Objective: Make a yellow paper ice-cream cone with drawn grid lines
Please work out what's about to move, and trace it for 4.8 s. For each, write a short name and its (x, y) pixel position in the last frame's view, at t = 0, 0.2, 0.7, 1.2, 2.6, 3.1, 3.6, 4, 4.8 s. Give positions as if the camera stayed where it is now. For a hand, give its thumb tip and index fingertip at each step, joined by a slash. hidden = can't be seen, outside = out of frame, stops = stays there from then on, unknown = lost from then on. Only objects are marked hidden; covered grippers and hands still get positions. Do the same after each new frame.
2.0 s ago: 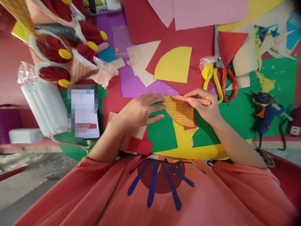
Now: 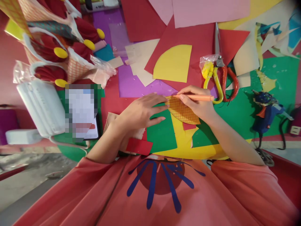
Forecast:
yellow paper sector with grid lines: (184, 111) (184, 111) (184, 111) (183, 103) (182, 102) (182, 102) (188, 114) stops
orange marker pen: (194, 97) (193, 98) (195, 101) (199, 100) (196, 102) (199, 100) (200, 101) (200, 99) (198, 101)
left hand: (164, 117)/(168, 108) (164, 117)/(168, 108) (164, 117)/(168, 108) (164, 112)/(168, 102) (164, 113)/(168, 103) (164, 113)/(168, 103) (166, 122)/(173, 113) (167, 119)/(171, 110) (167, 119)/(171, 109)
right hand: (179, 96)/(177, 98) (178, 97)/(177, 99) (177, 100)/(179, 105) (183, 96)/(180, 98) (178, 101)/(180, 106) (180, 101)/(181, 106) (181, 98)/(181, 100) (181, 96)/(183, 103) (178, 99)/(183, 105)

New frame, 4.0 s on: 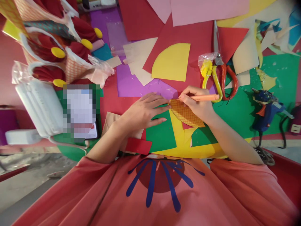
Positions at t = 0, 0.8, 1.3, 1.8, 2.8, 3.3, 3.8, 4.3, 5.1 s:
yellow paper sector with grid lines: (187, 113) (187, 113) (187, 106) stops
orange marker pen: (199, 98) (196, 100) (202, 95) (197, 98) (195, 102) (197, 95) (192, 97) (192, 97) (192, 100)
left hand: (166, 118)/(170, 109) (166, 118)/(170, 108) (165, 115)/(170, 102) (164, 112)/(169, 100) stops
right hand: (180, 95)/(181, 102) (176, 98)/(182, 104) (184, 93)/(182, 92) (182, 94)/(181, 99) (180, 101)/(182, 109) (185, 88)/(180, 96) (178, 97)/(177, 95) (176, 98)/(177, 97) (176, 100)/(179, 101)

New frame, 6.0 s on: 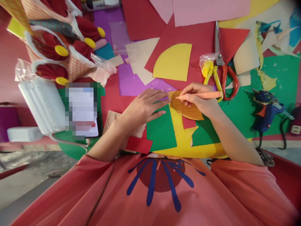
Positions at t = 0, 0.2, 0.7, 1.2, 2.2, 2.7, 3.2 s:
orange marker pen: (199, 96) (201, 96) (194, 98) (194, 98) (195, 100) (206, 92) (196, 86)
left hand: (166, 112)/(170, 102) (166, 113)/(171, 103) (167, 113)/(171, 102) (166, 112)/(171, 102) (167, 112)/(171, 102) (163, 104)/(167, 99) (143, 74)/(146, 74)
right hand: (181, 95)/(181, 98) (184, 93)/(181, 94) (177, 95)/(178, 97) (177, 97)/(178, 100) (177, 101)/(180, 105) (189, 88)/(191, 87) (203, 83)/(196, 83)

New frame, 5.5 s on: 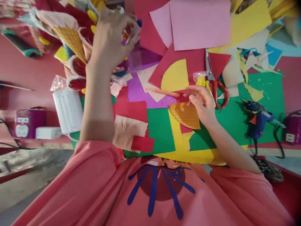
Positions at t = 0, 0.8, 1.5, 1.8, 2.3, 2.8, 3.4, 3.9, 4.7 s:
yellow paper sector with grid lines: (186, 115) (186, 115) (175, 108) (166, 103) (166, 103) (168, 100) (165, 99) (164, 98) (164, 96)
right hand: (188, 95)/(187, 88) (186, 103)/(184, 98) (179, 98)/(183, 100) (187, 91)/(180, 89) (181, 96)/(181, 97) (186, 96)/(185, 95) (178, 106)/(179, 101) (180, 104)/(181, 104) (178, 103)/(181, 106)

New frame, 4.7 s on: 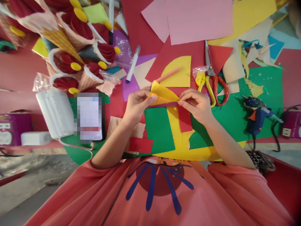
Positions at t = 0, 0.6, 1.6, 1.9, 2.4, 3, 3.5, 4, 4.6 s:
yellow paper sector with grid lines: (162, 94) (163, 93) (164, 98) (164, 99) (167, 102) (167, 101) (166, 109) stops
left hand: (157, 96)/(153, 102) (158, 95)/(155, 98) (164, 101)/(153, 87) (163, 101)/(155, 94) (162, 99)/(167, 95) (161, 98)/(165, 94) (163, 109)/(171, 106) (159, 106)/(169, 105) (156, 108)/(172, 106)
right hand: (177, 102)/(181, 105) (176, 103)/(171, 101) (178, 100)/(183, 92) (177, 100)/(177, 95) (179, 98)/(177, 96) (181, 98)/(175, 97) (180, 98)/(175, 98) (181, 98)/(176, 95) (182, 95)/(177, 96)

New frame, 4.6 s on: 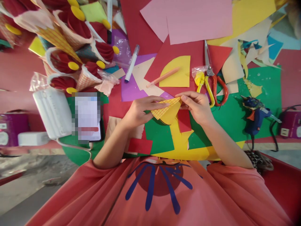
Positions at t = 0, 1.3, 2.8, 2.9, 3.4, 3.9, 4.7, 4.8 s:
yellow paper sector with grid lines: (167, 110) (171, 116) (168, 107) (171, 109) (172, 114) (169, 108) stops
left hand: (155, 108)/(171, 106) (172, 116)/(170, 113) (167, 106)/(169, 90) (168, 109)/(171, 92) (169, 115)/(176, 99) (169, 108)/(170, 88) (166, 115)/(179, 97) (167, 110)/(174, 95)
right hand: (181, 96)/(176, 96) (174, 101)/(172, 102) (173, 106)/(170, 102) (175, 100)/(176, 103) (176, 104)/(182, 110) (172, 103)/(173, 102) (167, 108)/(170, 108) (170, 105)/(173, 106)

